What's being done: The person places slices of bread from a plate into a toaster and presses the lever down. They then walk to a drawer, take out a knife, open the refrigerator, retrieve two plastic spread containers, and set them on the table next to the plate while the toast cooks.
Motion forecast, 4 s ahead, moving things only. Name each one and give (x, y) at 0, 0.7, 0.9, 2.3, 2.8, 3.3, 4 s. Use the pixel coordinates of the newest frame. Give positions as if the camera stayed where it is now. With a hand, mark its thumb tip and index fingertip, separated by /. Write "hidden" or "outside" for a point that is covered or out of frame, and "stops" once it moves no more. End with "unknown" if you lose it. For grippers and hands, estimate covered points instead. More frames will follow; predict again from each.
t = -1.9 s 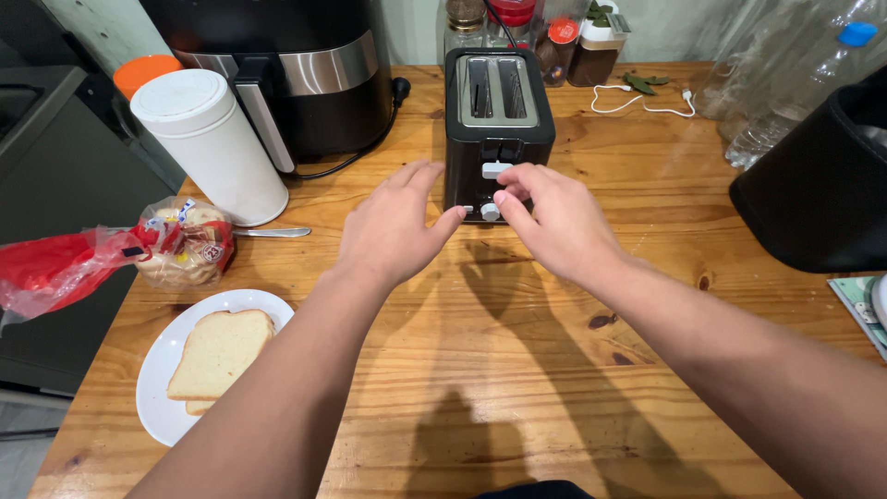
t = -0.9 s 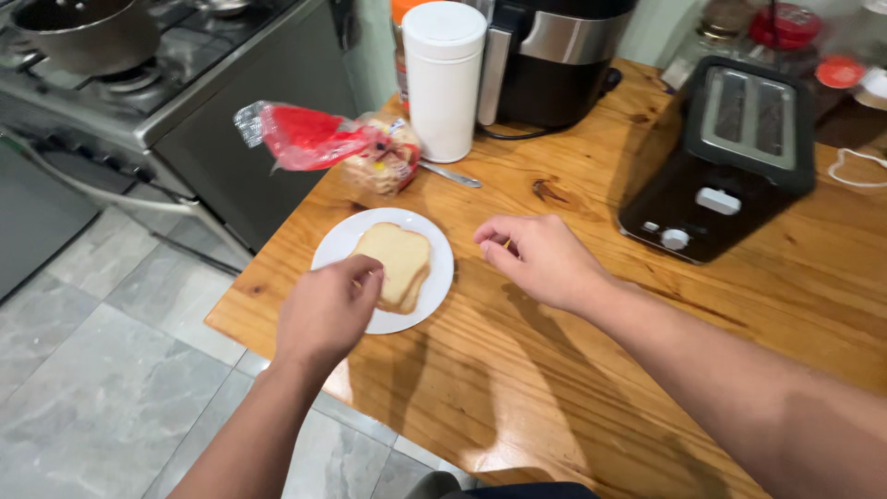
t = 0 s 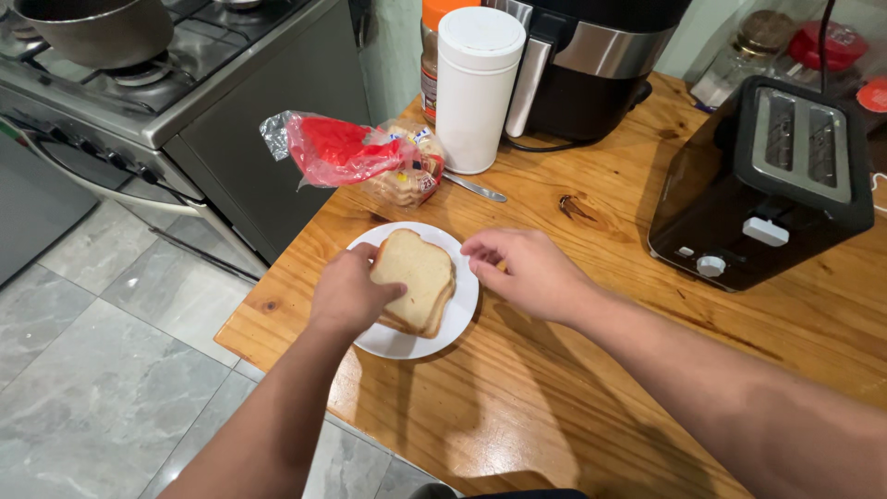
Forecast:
slice of white bread: (413, 277) (590, 218) (626, 195) (711, 105) (711, 96) (661, 89) (661, 89)
slice of white bread: (434, 316) (434, 316) (434, 316) (434, 316) (434, 316) (434, 316) (407, 253)
left hand: (403, 290)/(374, 254) (576, 220)/(580, 195) (610, 195)/(617, 167) (604, 176)/(607, 168) (602, 176)/(604, 169) (547, 177)/(548, 166) (379, 286)/(352, 246)
right hand: (472, 265)/(467, 253) (611, 214)/(606, 202) (648, 190)/(645, 188) (725, 91)/(761, 78) (692, 107)/(737, 97) (625, 100)/(659, 69) (433, 270)/(423, 227)

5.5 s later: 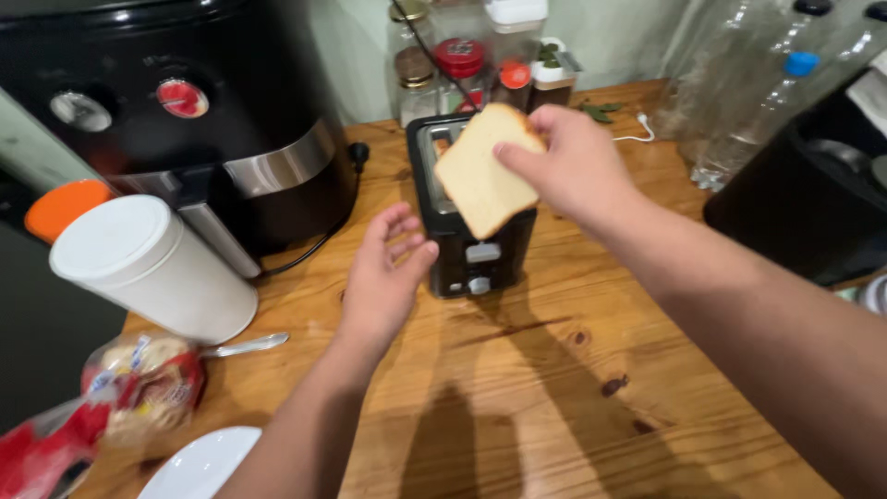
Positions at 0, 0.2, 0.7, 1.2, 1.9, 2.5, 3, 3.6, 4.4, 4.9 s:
slice of white bread: (489, 169) (500, 114) (479, 117) (474, 121) (435, 95) stops
left hand: (435, 248)/(409, 205) (444, 278)/(445, 254) (447, 285)/(452, 276) (459, 287)/(463, 276) (458, 285)/(460, 273) (455, 304)/(455, 295) (453, 308)/(455, 297) (453, 306)/(455, 297) (450, 307)/(452, 297) (447, 308)/(448, 300)
right hand: (498, 152)/(515, 140) (522, 103)/(540, 89) (492, 116)/(509, 94) (476, 128)/(495, 109) (477, 143)/(495, 100) (473, 271)/(455, 220) (482, 275)/(458, 244) (474, 255)/(486, 237) (453, 266)/(456, 275) (447, 266)/(457, 274)

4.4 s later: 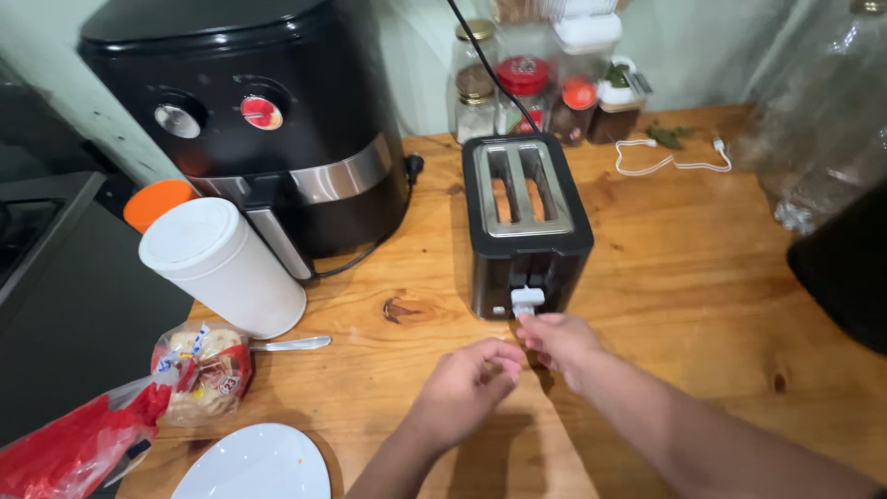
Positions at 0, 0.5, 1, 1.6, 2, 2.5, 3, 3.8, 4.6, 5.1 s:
black toaster: (525, 229) (525, 229) (525, 229) (525, 229) (525, 229) (525, 229) (525, 229) (557, 194) (543, 207) (544, 215)
left hand: (518, 377)/(521, 363) (515, 376)/(516, 365) (514, 376)/(515, 363) (517, 377)/(520, 362) (515, 382)/(520, 361) (517, 383)/(520, 364) (525, 380)/(526, 362) (539, 226)/(483, 193) (526, 236)/(493, 210) (527, 249)/(475, 209)
right hand: (523, 316)/(525, 325) (516, 317)/(526, 326) (520, 313)/(528, 322) (515, 306)/(531, 315) (518, 301)/(535, 312) (523, 299)/(526, 314) (534, 302)/(525, 317) (588, 217)/(587, 187) (585, 224)/(596, 195) (590, 225)/(581, 215)

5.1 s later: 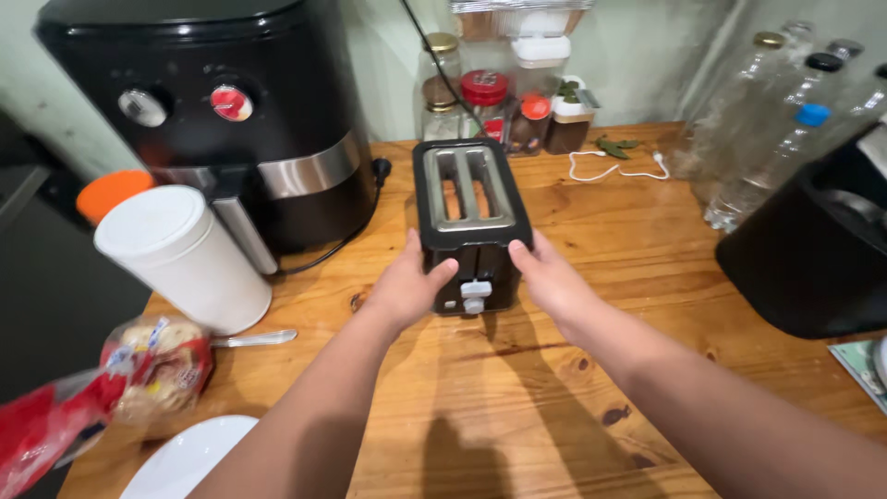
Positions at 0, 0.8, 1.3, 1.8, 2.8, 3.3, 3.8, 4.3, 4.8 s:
black toaster: (471, 226) (252, 488) hidden hidden hidden hidden hidden hidden hidden
left hand: (457, 258)/(409, 220) outside unknown
right hand: (515, 236)/(507, 225) outside unknown

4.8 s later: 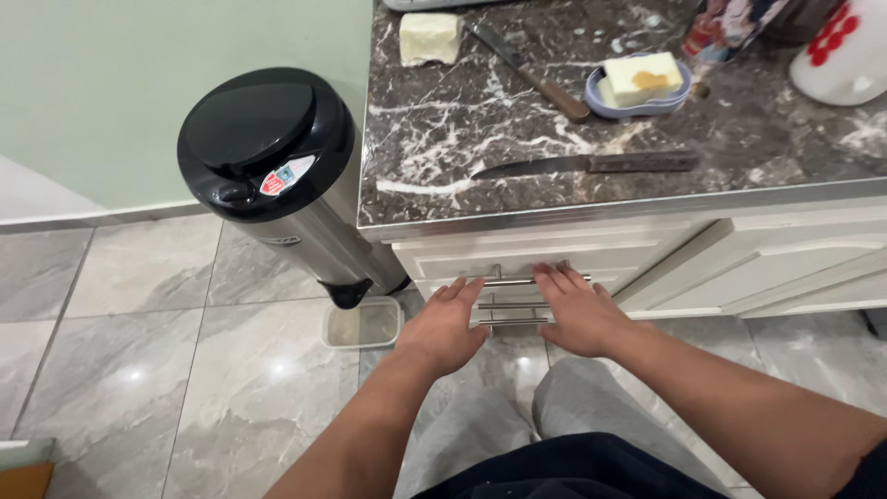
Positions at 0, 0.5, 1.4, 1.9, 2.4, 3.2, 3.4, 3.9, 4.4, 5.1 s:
white-fronted wooden utensil drawer: (538, 263) (533, 262) (525, 289) (536, 304) (542, 302) (546, 278) (547, 275) (542, 291) (525, 294) (512, 294)
serrated knife with black riveted handle: hidden hidden hidden hidden hidden hidden hidden hidden (504, 287) (476, 223)
left hand: (482, 333)/(476, 279) (480, 330)/(474, 272) (476, 354)/(472, 300) (481, 283)/(482, 254) (495, 268)/(487, 242) (494, 232)/(480, 222) (492, 225)/(479, 222) (499, 230)/(484, 237) (498, 361)/(486, 368) (473, 307)/(459, 312)
right hand: (543, 335)/(538, 267) (539, 332)/(535, 275) (546, 426)/(533, 367) (547, 427)/(542, 414) (574, 448)/(563, 430) (564, 421)/(553, 407) (565, 425)/(553, 409) (570, 446)/(553, 424) (569, 421)/(559, 428) (601, 319)/(558, 352)

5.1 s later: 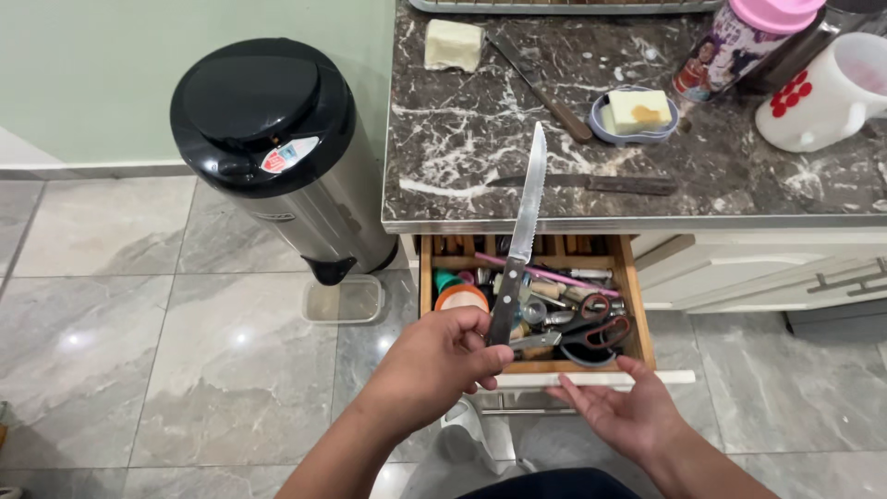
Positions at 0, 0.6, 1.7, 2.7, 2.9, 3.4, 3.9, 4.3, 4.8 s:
white-fronted wooden utensil drawer: (534, 326) (512, 247) (630, 217) hidden hidden hidden hidden hidden hidden
serrated knife with black riveted handle: (517, 256) (481, 206) outside hidden hidden hidden hidden hidden hidden
left hand: (510, 352)/(491, 354) (480, 295)/(470, 294) outside unknown
right hand: (618, 355)/(568, 384) (612, 238)/(534, 247) outside unknown

